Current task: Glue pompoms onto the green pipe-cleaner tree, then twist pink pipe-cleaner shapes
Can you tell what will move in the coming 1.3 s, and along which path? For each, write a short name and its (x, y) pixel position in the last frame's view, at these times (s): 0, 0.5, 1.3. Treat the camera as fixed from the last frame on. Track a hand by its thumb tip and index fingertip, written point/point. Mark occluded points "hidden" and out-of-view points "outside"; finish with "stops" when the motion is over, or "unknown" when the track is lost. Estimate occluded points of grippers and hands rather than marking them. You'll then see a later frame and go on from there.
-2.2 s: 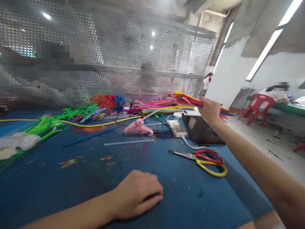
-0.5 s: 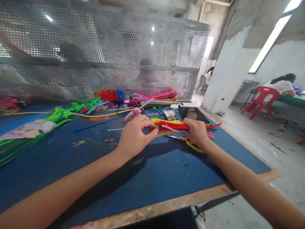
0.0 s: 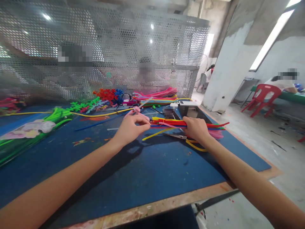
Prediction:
red, yellow and mixed-color pipe-cleaner bundle: (187, 125) (189, 125) (195, 123)
blue pipe cleaner: (164, 127) (164, 127) (140, 119)
left hand: (150, 125)/(150, 128) (152, 133)/(150, 136) (117, 97)/(110, 110)

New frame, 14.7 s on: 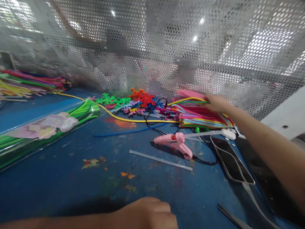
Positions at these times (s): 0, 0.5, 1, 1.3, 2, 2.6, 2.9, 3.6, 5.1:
mostly pink pipe-cleaner bundle with yellow and green strands: (212, 102) (225, 99) outside outside outside outside outside hidden outside
small bunch of pink pipe cleaners: hidden hidden hidden hidden hidden hidden (210, 227) (183, 191) outside
right hand: (203, 105)/(203, 101) (212, 101)/(216, 100) outside/(300, 93) outside outside outside outside unknown

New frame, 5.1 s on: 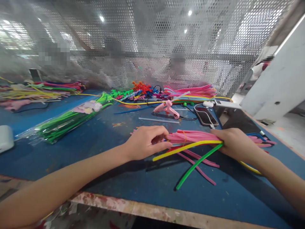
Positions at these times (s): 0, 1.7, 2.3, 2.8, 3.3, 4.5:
mostly pink pipe-cleaner bundle with yellow and green strands: (217, 139) (237, 125) (264, 113) (264, 111) (262, 113) (252, 116)
small bunch of pink pipe cleaners: hidden (173, 120) (170, 138) (172, 136) stops
left hand: (172, 146)/(166, 142) (145, 114)/(133, 118) (137, 129)/(127, 130) (158, 127)/(157, 128) (163, 138)/(163, 139) unknown
right hand: (218, 143)/(215, 143) (236, 129)/(234, 128) (254, 118)/(256, 116) (254, 116)/(256, 115) (253, 118)/(254, 114) (247, 121)/(249, 119)

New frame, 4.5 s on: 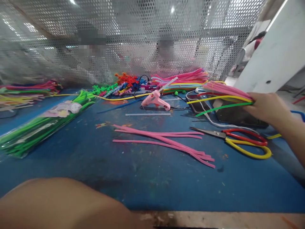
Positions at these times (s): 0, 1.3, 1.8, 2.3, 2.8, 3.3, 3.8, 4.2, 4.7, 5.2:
mostly pink pipe-cleaner bundle with yellow and green strands: (245, 99) (246, 98) (223, 112) (220, 119) (218, 117) (218, 117) (217, 119) (216, 119) (214, 117) (216, 114)
right hand: (241, 105)/(243, 103) (241, 104)/(240, 103) (224, 115)/(224, 116) (219, 122)/(218, 121) (217, 122)/(218, 120) (216, 122)/(217, 120) (215, 122)/(216, 121) (214, 122)/(214, 121) (218, 120)/(217, 120) (222, 117)/(222, 118)

